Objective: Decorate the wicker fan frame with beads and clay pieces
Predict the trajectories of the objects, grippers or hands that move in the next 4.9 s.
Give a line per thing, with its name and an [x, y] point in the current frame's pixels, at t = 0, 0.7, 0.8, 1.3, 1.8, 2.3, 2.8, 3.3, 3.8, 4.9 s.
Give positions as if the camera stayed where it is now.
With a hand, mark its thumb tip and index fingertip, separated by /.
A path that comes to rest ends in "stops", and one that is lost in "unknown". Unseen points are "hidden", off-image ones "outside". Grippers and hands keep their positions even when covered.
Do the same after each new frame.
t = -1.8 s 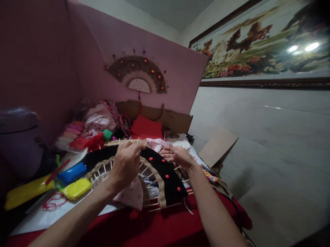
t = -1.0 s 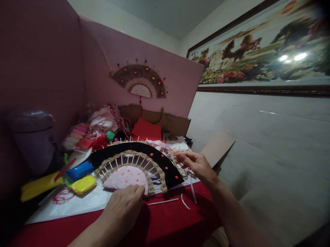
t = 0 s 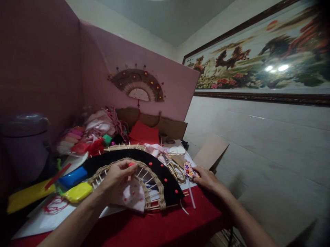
floral hot glue gun: [192, 172] [197, 168] [197, 167] [193, 173] [196, 177] stops
red clay lump: [131, 165] [133, 167] [134, 166] [137, 169] [141, 175] [141, 177] [139, 178] hidden hidden hidden
small red clay bead: hidden hidden hidden hidden hidden hidden hidden [149, 176] [148, 183] hidden
left hand: [140, 167]/[137, 168] [141, 170]/[139, 163] [140, 167]/[139, 162] [139, 168]/[140, 164] [142, 173]/[142, 171] [146, 178]/[143, 176] [144, 178]/[139, 177] [138, 165]/[137, 165] [140, 166]/[138, 173] [138, 169]/[134, 174]
right hand: [195, 177]/[192, 170] [197, 172]/[195, 166] [197, 172]/[195, 166] [195, 177]/[192, 169] [144, 181]/[140, 174] [147, 180]/[144, 180] [144, 182]/[140, 183] [152, 170]/[150, 178] [149, 180]/[150, 184] [151, 189]/[150, 196]

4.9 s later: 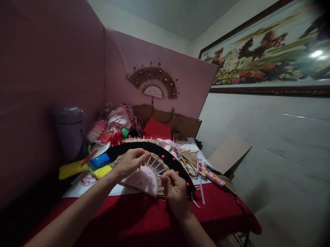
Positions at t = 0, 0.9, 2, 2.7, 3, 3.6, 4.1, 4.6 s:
floral hot glue gun: [209, 174] [209, 174] [204, 169] [211, 164] [213, 164] [190, 148] [169, 144] [168, 143]
small red clay bead: hidden [163, 171] [155, 162] hidden hidden hidden hidden hidden
left hand: [152, 157]/[148, 162] [159, 166]/[157, 167] [158, 162]/[156, 163] [156, 157]/[152, 163] [156, 157]/[153, 162] [154, 155]/[151, 162] [150, 151]/[146, 158] [149, 150]/[145, 158]
right hand: [163, 176]/[162, 182] [163, 173]/[163, 173] [206, 165]/[204, 161] [211, 170]/[210, 164] [209, 168]/[210, 170] [185, 152]/[191, 163] [164, 148]/[169, 154] [163, 146]/[167, 152]

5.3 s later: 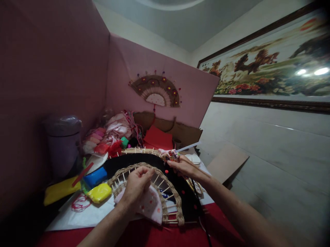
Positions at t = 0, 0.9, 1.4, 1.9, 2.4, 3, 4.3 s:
floral hot glue gun: [171, 156] [169, 156] [169, 156] [170, 155] [171, 154] [180, 150] hidden
left hand: [155, 168]/[150, 177] [156, 169]/[151, 177] [157, 164]/[157, 163] [155, 158]/[159, 158] [155, 158]/[159, 159] [157, 156]/[159, 155] [155, 158]/[157, 159]
right hand: [167, 161]/[173, 169] [167, 163]/[174, 171] [167, 161]/[173, 170] [166, 159]/[173, 168] [166, 157]/[170, 165] [175, 152]/[176, 159] unknown

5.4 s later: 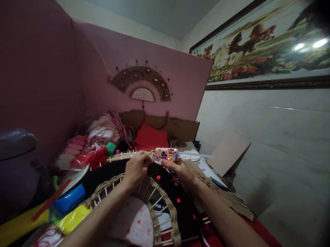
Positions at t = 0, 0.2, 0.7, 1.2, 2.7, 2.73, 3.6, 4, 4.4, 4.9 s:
left hand: [149, 161]/[151, 164] [148, 162]/[150, 165] [149, 162]/[150, 164] [147, 166]/[153, 167] [148, 163]/[151, 165] [148, 163]/[151, 166] [147, 162]/[151, 163] [143, 164]/[151, 164] [148, 164]/[153, 165] [148, 164]/[152, 165]

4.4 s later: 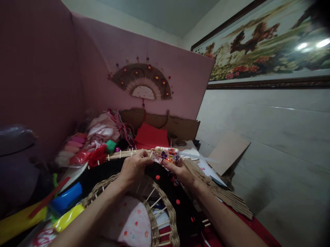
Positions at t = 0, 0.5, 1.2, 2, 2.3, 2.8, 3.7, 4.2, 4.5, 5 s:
floral hot glue gun: [167, 154] [166, 155] [167, 155] [166, 156] [166, 156] [166, 156] [166, 156] [166, 157] [173, 153] [190, 162]
left hand: [148, 162]/[152, 163] [148, 162]/[152, 163] [140, 165]/[150, 162] [149, 163]/[150, 163] [150, 164]/[151, 164] [144, 165]/[151, 164] [143, 172]/[152, 165] [138, 153]/[131, 158] [132, 161]/[125, 167] [122, 168]/[120, 164]
right hand: [163, 160]/[159, 151] [163, 160]/[158, 154] [164, 160]/[158, 154] [163, 161]/[158, 152] [162, 162]/[158, 153] [162, 162]/[158, 153] [163, 162]/[158, 154] [163, 161]/[158, 158] [167, 157]/[164, 157] [183, 168]/[185, 188]

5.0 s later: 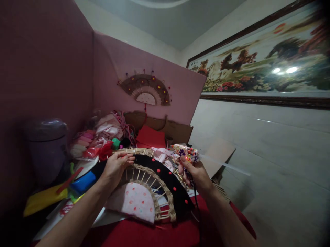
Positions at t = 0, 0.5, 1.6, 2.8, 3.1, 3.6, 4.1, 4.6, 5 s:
floral hot glue gun: [186, 153] [155, 208] [215, 186] [210, 191] stops
red clay lump: hidden hidden [126, 154] [147, 170] [147, 174] [147, 178] [150, 179] stops
left hand: [131, 159]/[129, 155] [130, 151]/[129, 154] [134, 153]/[131, 153] [148, 171]/[145, 169] [152, 177]/[147, 175] [151, 177]/[146, 176] [153, 178]/[149, 178] [152, 180]/[147, 177] [151, 180]/[148, 178]
right hand: [181, 157]/[181, 172] [153, 225]/[153, 215] [216, 192]/[212, 185] [149, 174]/[146, 174] [152, 178]/[147, 178] [149, 181]/[147, 181] stops

